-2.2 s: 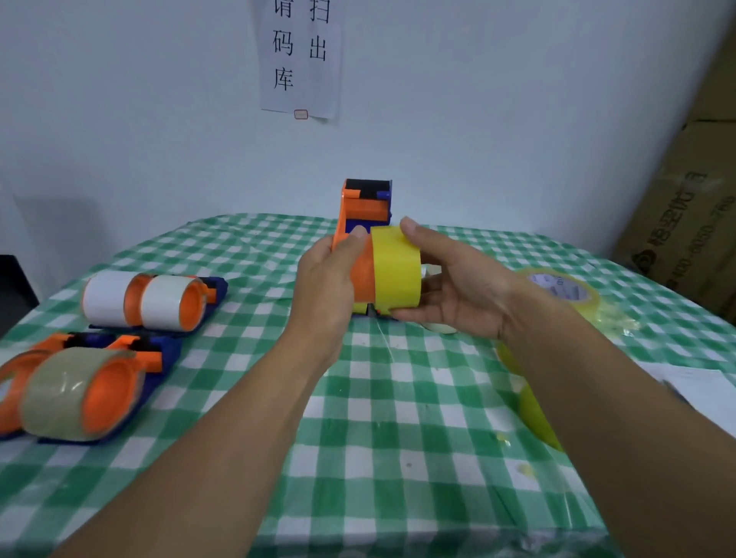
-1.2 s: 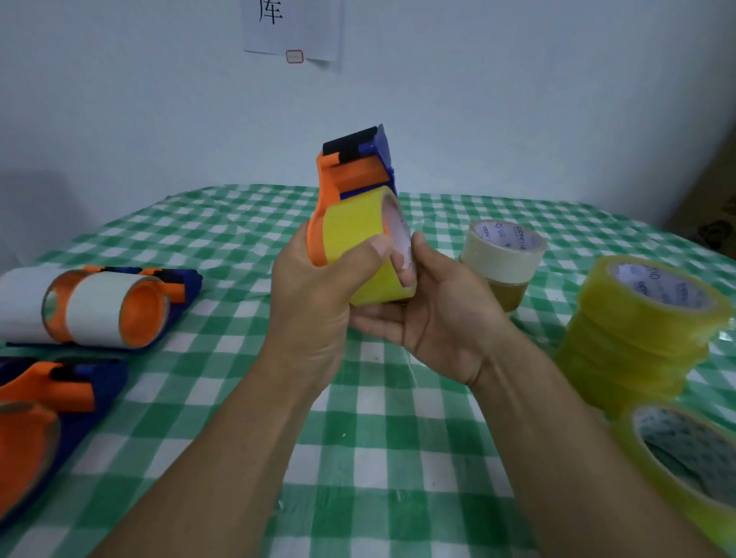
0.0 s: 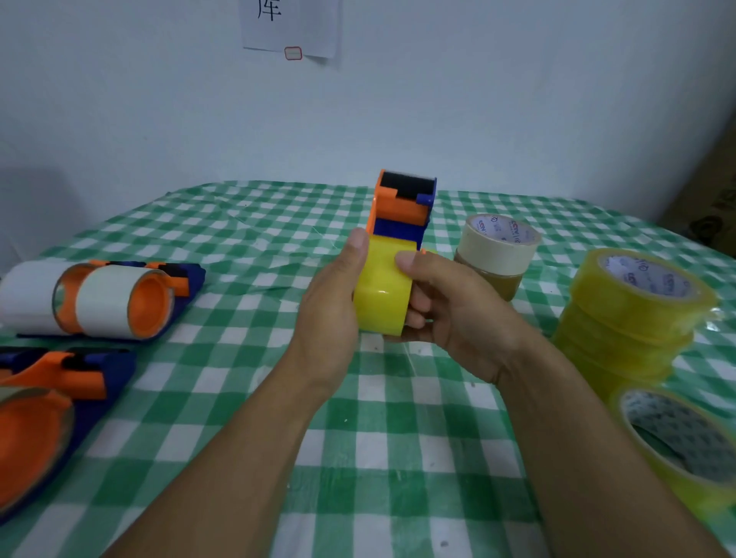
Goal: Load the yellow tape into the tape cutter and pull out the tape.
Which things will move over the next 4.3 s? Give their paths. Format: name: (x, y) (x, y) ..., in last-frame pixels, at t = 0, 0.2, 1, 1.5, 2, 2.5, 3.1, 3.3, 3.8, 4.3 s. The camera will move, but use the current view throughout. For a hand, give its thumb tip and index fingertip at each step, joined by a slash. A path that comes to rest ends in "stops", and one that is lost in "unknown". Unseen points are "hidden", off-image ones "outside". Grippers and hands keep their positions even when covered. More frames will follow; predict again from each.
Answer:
yellow tape roll: (384, 285) (383, 292) (382, 293) (384, 290) (380, 293) (386, 298) (379, 300) (379, 303) (385, 304) (390, 304)
orange and blue tape cutter: (398, 228) (382, 227) (383, 222) (390, 222) (392, 220) (386, 222) (374, 224) (370, 229) (374, 229) (386, 239)
left hand: (355, 233)/(411, 261) (346, 234)/(401, 257) (345, 252)/(392, 260) (351, 255)/(401, 266) (357, 250)/(406, 274) (385, 266)/(412, 283) (377, 245)/(408, 279) (377, 247)/(409, 286) (385, 248)/(414, 286) (393, 283)/(409, 282)
right hand: (389, 263)/(393, 295) (388, 293)/(373, 261) (384, 302)/(387, 245) (382, 337)/(389, 252) (382, 264)/(386, 259) (392, 247)/(394, 256) (384, 224)/(385, 240) (382, 229)/(381, 252) (383, 235)/(380, 254) (397, 200)/(401, 221)

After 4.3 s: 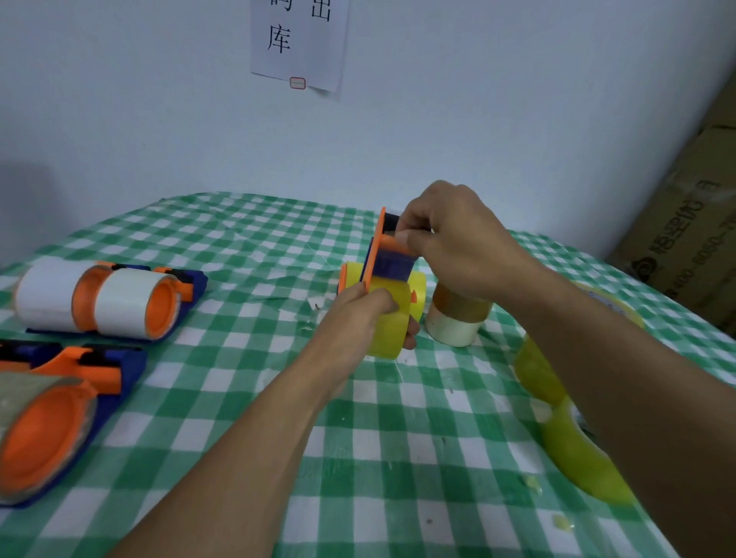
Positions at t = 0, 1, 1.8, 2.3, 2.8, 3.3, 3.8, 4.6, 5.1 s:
yellow tape roll: (389, 318) (386, 318) (391, 322) (388, 326) (376, 328) stops
orange and blue tape cutter: (389, 262) (393, 263) (401, 268) (401, 270) (390, 274) (388, 277) (385, 277) stops
left hand: (393, 299)/(405, 299) (401, 291)/(410, 301) (406, 321)/(412, 307) (398, 277)/(416, 302) (378, 270)/(408, 301) (381, 274)/(399, 311) (382, 276)/(394, 311) (385, 278)/(400, 307) (394, 279)/(395, 305)
right hand: (401, 231)/(403, 248) (415, 215)/(411, 223) (432, 202)/(438, 217) (421, 208)/(424, 217) (402, 207)/(408, 212) (403, 213)/(416, 209) (408, 215)/(430, 196) (416, 213)/(429, 228) (396, 202)/(410, 222)

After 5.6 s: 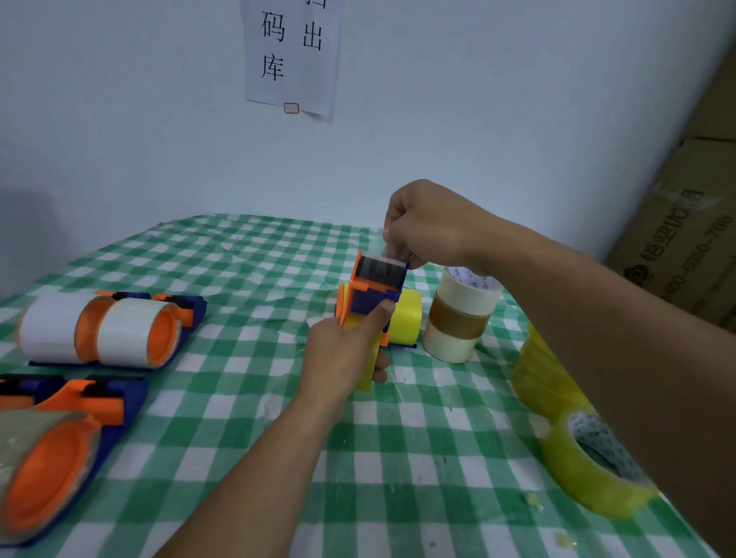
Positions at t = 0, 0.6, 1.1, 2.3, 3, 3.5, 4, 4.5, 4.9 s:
yellow tape roll: (366, 352) (377, 351) (382, 354) (384, 355) (384, 353) (387, 350) (398, 357) (402, 364) (395, 372)
orange and blue tape cutter: (374, 297) (383, 299) (392, 300) (393, 301) (395, 301) (400, 301) (411, 299) (415, 305) (409, 314)
left hand: (390, 302)/(387, 331) (397, 321)/(400, 330) (404, 330)/(406, 334) (406, 334)/(410, 336) (405, 335)/(409, 337) (365, 316)/(401, 322) (403, 334)/(412, 296) (402, 321)/(411, 306) (389, 343)/(405, 318)
right hand: (401, 237)/(408, 246) (394, 223)/(405, 243) (409, 213)/(415, 239) (409, 213)/(403, 219) (400, 224)/(407, 230) (407, 221)/(411, 235) (415, 210)/(422, 225) (423, 212)/(430, 225) (415, 241)/(425, 250)

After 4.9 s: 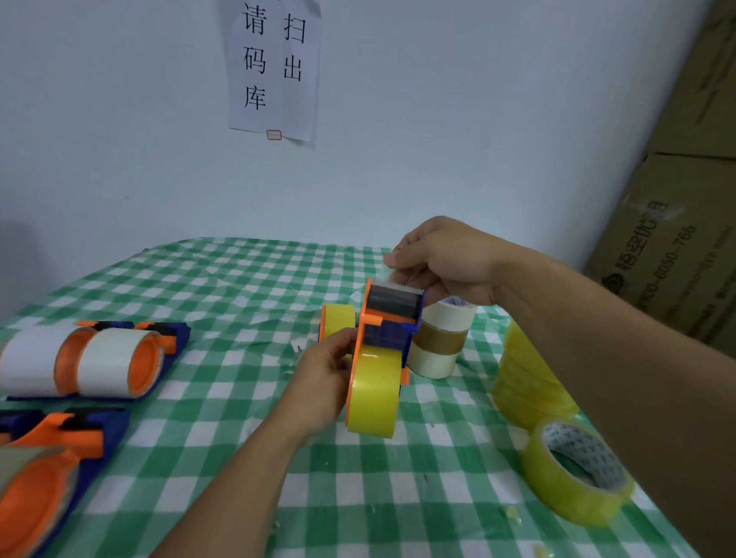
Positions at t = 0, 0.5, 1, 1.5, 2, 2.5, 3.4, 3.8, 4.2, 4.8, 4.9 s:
yellow tape roll: (375, 391) (375, 377) (375, 375) (360, 381) (296, 344) (283, 324) (297, 329) stops
orange and blue tape cutter: (386, 334) (377, 317) (377, 315) (365, 319) (294, 292) (300, 308) (307, 328) (306, 327) (310, 331) stops
scrap of clear tape: hidden hidden hidden hidden (389, 275) (382, 273) (374, 288) (369, 290) (369, 296) (382, 359) (382, 367)
left hand: (369, 362)/(383, 338) (361, 362)/(377, 331) (357, 365)/(370, 337) (337, 378)/(351, 356) (279, 360)/(285, 344) (268, 345)/(266, 339) (276, 348)/(262, 337) (268, 344)/(265, 340) (249, 328)/(251, 332) (383, 375)/(397, 377) (377, 384)/(391, 387)
right hand: (388, 264)/(397, 273) (380, 273)/(377, 275) (384, 278)/(365, 279) (377, 284)/(355, 287) (385, 276)/(383, 277) (383, 277)/(384, 281) (379, 283)/(381, 287) (379, 284)/(381, 289) (376, 288)/(379, 291) (383, 357)/(384, 363) (388, 364)/(387, 368)

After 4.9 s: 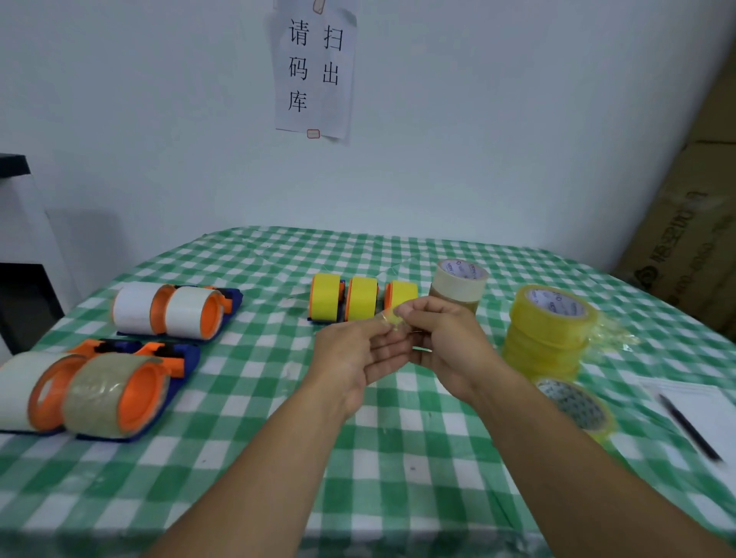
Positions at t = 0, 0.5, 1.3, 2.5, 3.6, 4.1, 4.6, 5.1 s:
scrap of clear tape: (393, 316) (391, 334) (389, 347) (390, 342) (398, 334) (390, 335) stops
left hand: (389, 330)/(400, 333) (379, 342)/(390, 343) (387, 355)/(392, 357) (388, 348)/(366, 333) (392, 342)/(385, 329) (390, 342)/(389, 333) (388, 342)/(394, 341) (386, 340)/(399, 342)
right hand: (398, 315)/(397, 316) (396, 348)/(381, 333) (394, 349)/(391, 349) (399, 337)/(396, 345) (412, 336)/(411, 335) (397, 339)/(395, 339) (392, 335)/(400, 339) (393, 334)/(391, 334)

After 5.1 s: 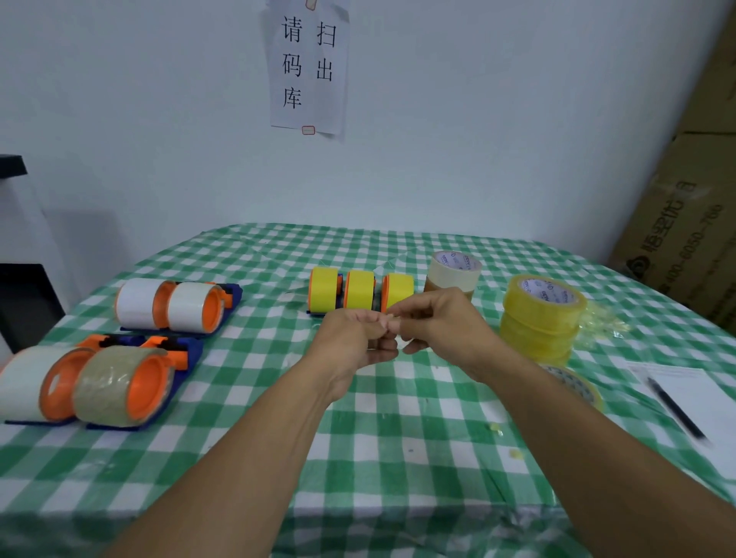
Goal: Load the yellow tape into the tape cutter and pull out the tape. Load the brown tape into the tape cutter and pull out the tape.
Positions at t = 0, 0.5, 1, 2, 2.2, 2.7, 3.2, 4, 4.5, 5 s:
scrap of clear tape: (388, 321) (393, 331) (416, 344) (497, 406) (496, 425) (500, 428) (500, 428) (500, 428) (500, 428) hidden
tape cutter with brown tape: (129, 384) (129, 384) (129, 384) (129, 384) (129, 384) (129, 384) (129, 384) (129, 384) (116, 395) (184, 333)
left hand: (383, 329)/(396, 331) (395, 334)/(403, 337) (406, 347)/(425, 354) (449, 385)/(447, 383) (445, 382)/(443, 383) (418, 350)/(430, 374) (367, 344)/(365, 342) (140, 316)/(137, 317) (98, 314)/(91, 323) (174, 262)/(180, 277)
right hand: (390, 322)/(387, 323) (396, 331)/(392, 332) (421, 339)/(420, 349) (515, 403)/(501, 409) (512, 403)/(495, 407) (465, 372)/(492, 393) (384, 348)/(400, 350) (150, 347)/(158, 352) (141, 374)/(144, 361) (209, 318)/(215, 296)

